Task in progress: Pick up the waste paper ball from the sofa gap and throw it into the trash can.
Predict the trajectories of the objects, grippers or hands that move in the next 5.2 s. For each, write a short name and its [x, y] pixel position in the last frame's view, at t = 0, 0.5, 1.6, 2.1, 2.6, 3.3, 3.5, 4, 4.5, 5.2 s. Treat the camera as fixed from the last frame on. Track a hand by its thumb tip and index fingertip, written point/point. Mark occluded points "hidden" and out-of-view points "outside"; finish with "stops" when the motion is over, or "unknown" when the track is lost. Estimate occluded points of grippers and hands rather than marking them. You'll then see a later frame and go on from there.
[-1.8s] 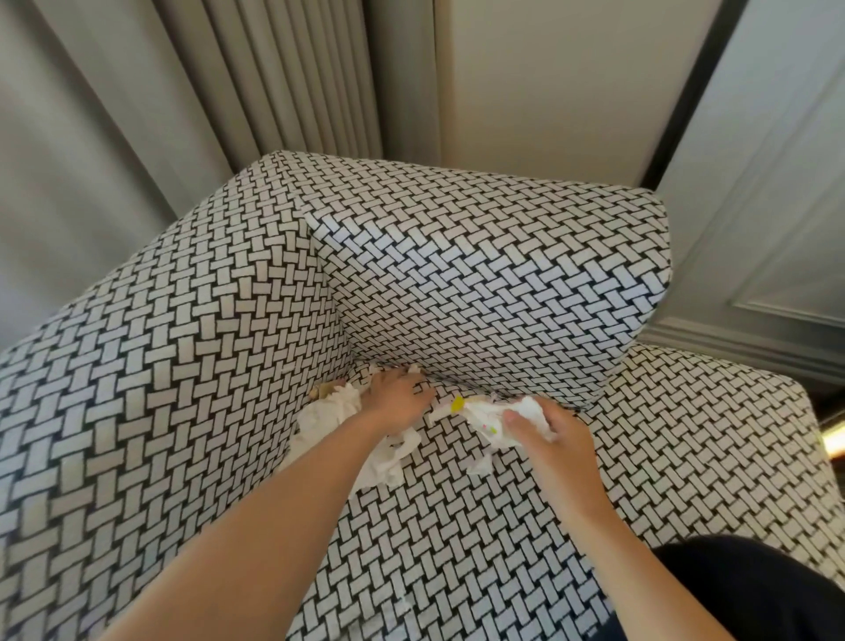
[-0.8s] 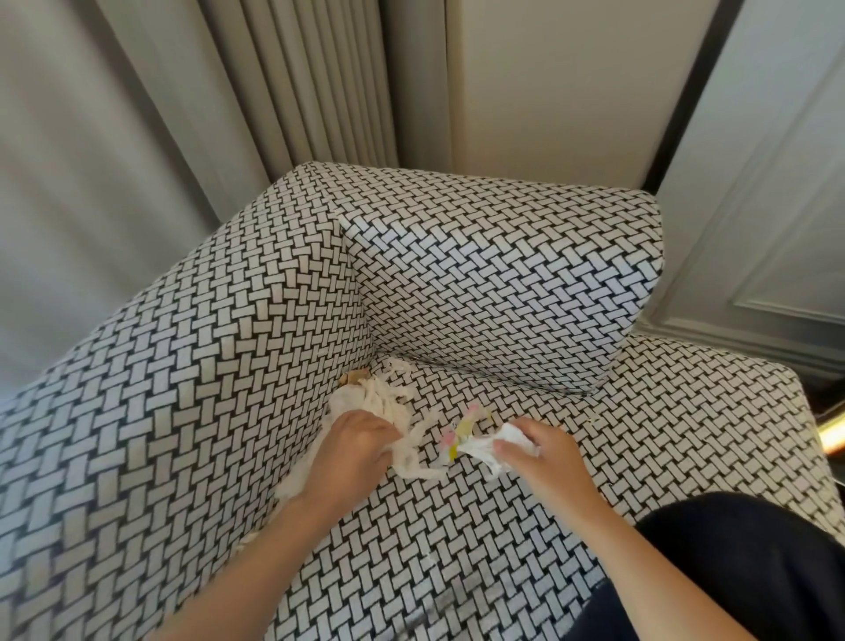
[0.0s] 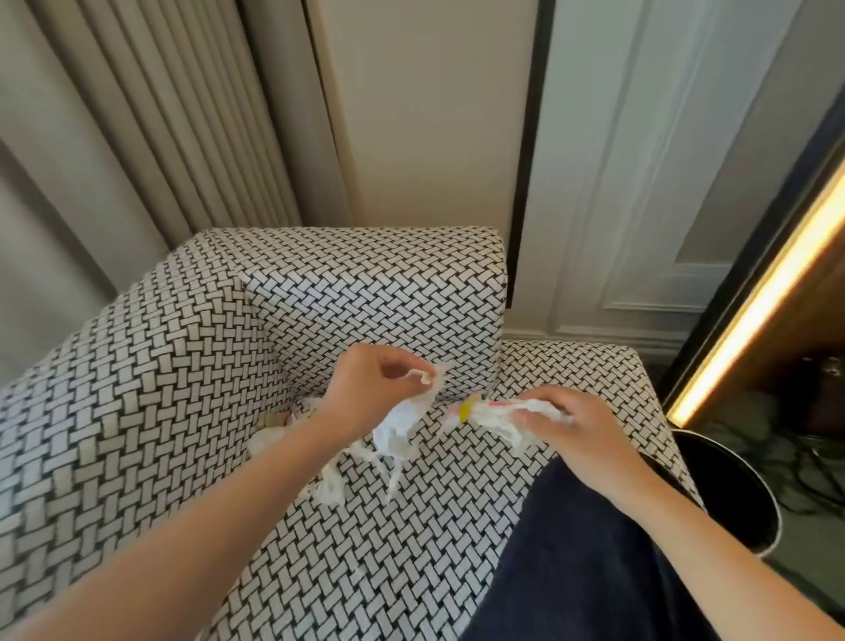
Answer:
crumpled tissue with yellow and pink wrapper: [503, 418] [697, 394] [731, 501] [712, 508] [693, 514] stops
crumpled white tissue: [403, 420] [603, 377] [716, 446] [700, 465] [685, 484] stops
narrow white tissue strip: hidden hidden hidden hidden hidden [390, 469] [390, 469] [390, 469] [398, 409] [403, 420]
small clump of shredded tissue: hidden hidden hidden hidden hidden hidden hidden [305, 448] [305, 448] [335, 483]
left hand: [425, 384]/[434, 377] [618, 351]/[630, 328] [732, 410]/[728, 401] [751, 448]/[739, 440] [741, 396]/[744, 384] [368, 403]/[379, 394] [305, 455]/[316, 444] [312, 494]/[313, 470] [362, 436]/[342, 420] [347, 502]/[349, 475]
right hand: [510, 412]/[504, 406] [710, 388]/[704, 377] [740, 487]/[733, 481] [763, 466]/[741, 470] [769, 417]/[751, 414] [472, 383]/[457, 378] [394, 444]/[385, 438] [382, 494]/[381, 444] [407, 424]/[409, 421] [416, 430]/[417, 428]

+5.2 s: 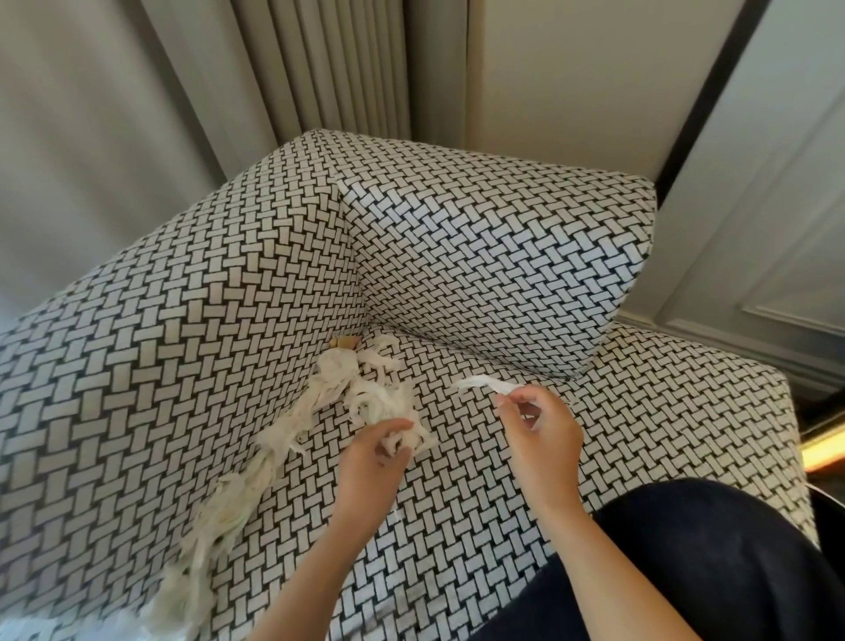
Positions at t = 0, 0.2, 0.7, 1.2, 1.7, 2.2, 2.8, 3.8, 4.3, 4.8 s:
narrow white tissue strip: [487, 385] [493, 387] [617, 374] outside outside outside hidden hidden hidden hidden
small clump of shredded tissue: [400, 426] [417, 417] [545, 380] outside outside outside outside hidden hidden hidden
tiny white tissue scrap: hidden hidden [535, 492] [535, 492] [535, 492] [535, 492] [535, 492] [535, 492] [535, 492] [519, 479]
left hand: [406, 445]/[414, 419] [422, 439]/[401, 377] [525, 395]/[521, 350] [833, 374]/outside outside outside outside [791, 415]/[792, 406] [459, 388]/[472, 377] [391, 441]/[404, 422]
right hand: [497, 398]/[499, 397] [503, 403]/[504, 400] [621, 401]/[618, 395] outside outside outside outside outside/[816, 420] [515, 412]/[502, 392] [519, 484]/[512, 434]

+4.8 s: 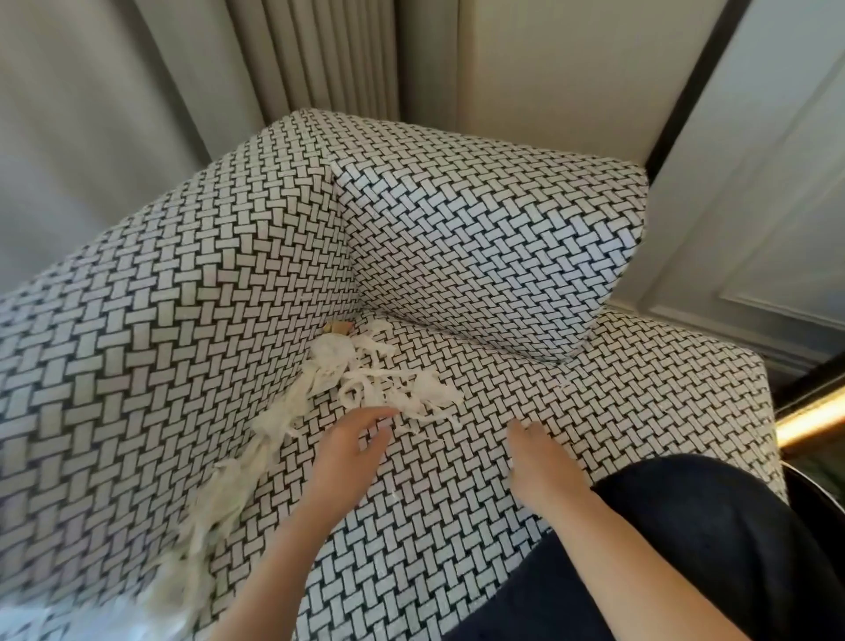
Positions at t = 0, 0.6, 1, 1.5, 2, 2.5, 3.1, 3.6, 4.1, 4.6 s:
tiny white tissue scrap: [514, 458] [494, 441] [495, 438] [595, 391] outside outside outside outside outside hidden
tangled white tissue shreds: [403, 391] [403, 391] [443, 407] [535, 344] outside outside outside outside outside outside
left hand: [389, 424]/[402, 406] [419, 418]/[432, 344] [422, 404]/[440, 389] [521, 347]/[527, 317] outside outside outside outside/[840, 477] outside/[817, 470] outside
right hand: [514, 464]/[506, 416] [494, 439]/[485, 438] [495, 434]/[485, 431] [587, 385]/[585, 375] outside outside outside outside outside outside

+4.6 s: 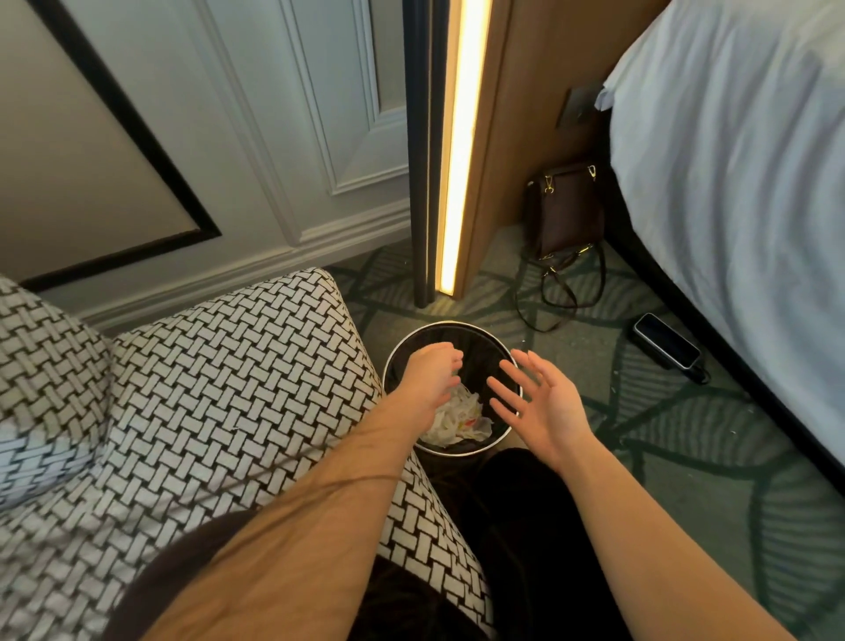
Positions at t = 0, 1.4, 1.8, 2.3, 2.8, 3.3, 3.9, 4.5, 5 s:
left hand: [460, 353]/[458, 349] outside outside outside outside outside outside outside outside
right hand: [520, 357]/[507, 351] outside outside outside outside outside outside outside outside

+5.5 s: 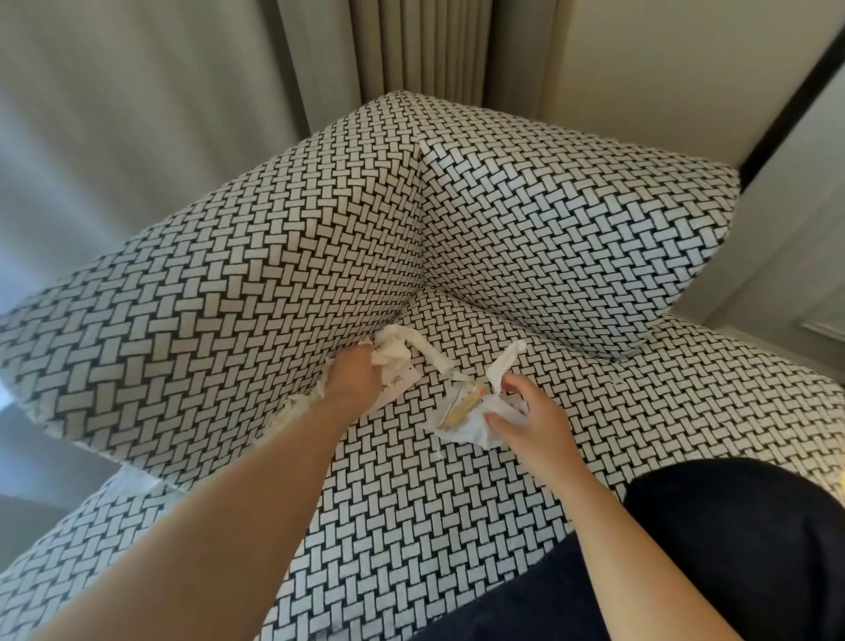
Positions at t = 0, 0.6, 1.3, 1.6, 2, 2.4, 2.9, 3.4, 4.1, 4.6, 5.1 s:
white paper sheet: [473, 419] [470, 435] [475, 428] [501, 404] [500, 434] [514, 474] stops
tan wrapper: [463, 406] [460, 420] [454, 414] [481, 384] [485, 414] [488, 444] stops
twisted white tissue piece: [420, 344] [420, 344] [420, 344] [449, 363] [469, 357] [513, 392] [530, 401] [519, 412] [686, 391] outside outside
wide white tissue strip: hidden hidden hidden hidden hidden [399, 338] [387, 335] [469, 327] [631, 312] outside outside
small torn white tissue piece: [504, 363] [528, 371] hidden hidden hidden hidden hidden hidden [543, 431] stops
left hand: [373, 360]/[372, 362] [383, 380]/[376, 347] [392, 383]/[392, 387] [445, 370]/[445, 322] [464, 356]/[458, 334] [502, 382]/[510, 324] [430, 351]/[436, 321] [403, 341]/[405, 344] [624, 288]/[620, 288] outside outside
right hand: [483, 416]/[491, 377] [480, 434]/[513, 382] [491, 427]/[488, 412] [511, 396]/[512, 383] [489, 420]/[497, 388] [510, 391]/[508, 386] [537, 386]/[551, 377] [527, 411]/[542, 388] [704, 395]/[696, 367] outside outside

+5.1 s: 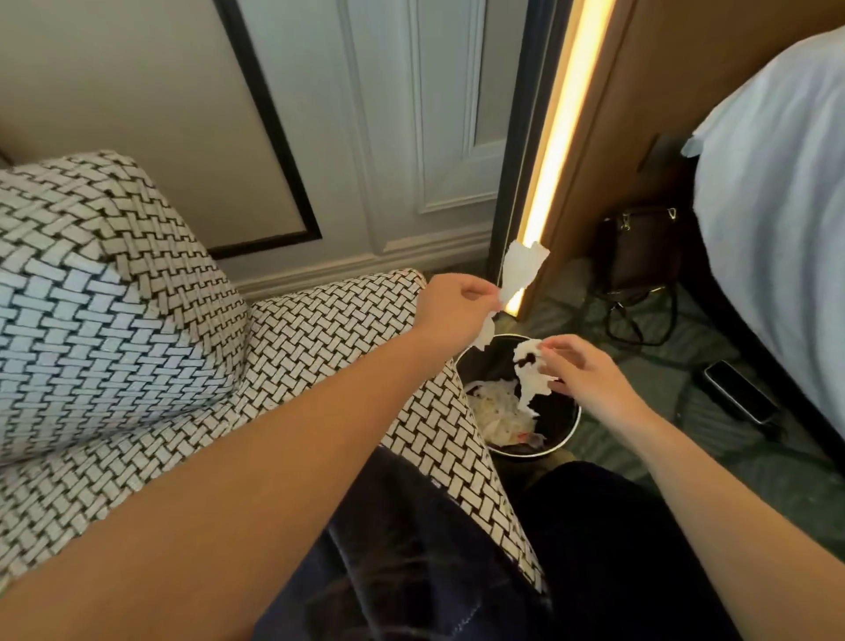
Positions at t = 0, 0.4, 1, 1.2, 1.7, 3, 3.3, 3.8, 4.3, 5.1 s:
white paper sheet: outside outside outside outside outside outside [108, 557] [359, 322] [506, 327] [508, 408]
twisted white tissue piece: [531, 374] [519, 416] hidden hidden hidden hidden hidden hidden hidden hidden
wide white tissue strip: [516, 278] [504, 377] hidden hidden hidden hidden hidden hidden hidden hidden
small torn white tissue piece: [176, 555] [176, 555] [176, 555] [176, 555] [176, 555] [104, 508] [108, 454] [397, 303] [554, 337] [533, 391]
left hand: [501, 298]/[503, 288] [520, 336]/[525, 312] [372, 346]/[383, 329] [227, 409]/[242, 392] [5, 562]/[32, 538] [107, 639]/[125, 600] [84, 532]/[95, 500] [326, 302]/[330, 291] [492, 329]/[488, 321] [515, 343]/[517, 335]
right hand: [539, 348]/[532, 346] [543, 356]/[534, 347] [434, 343]/[421, 339] [284, 388]/[272, 380] [40, 554]/[56, 517] [88, 522]/[83, 514] [93, 476]/[88, 447] [411, 334]/[405, 301] [555, 351]/[556, 334] [542, 372]/[536, 356]

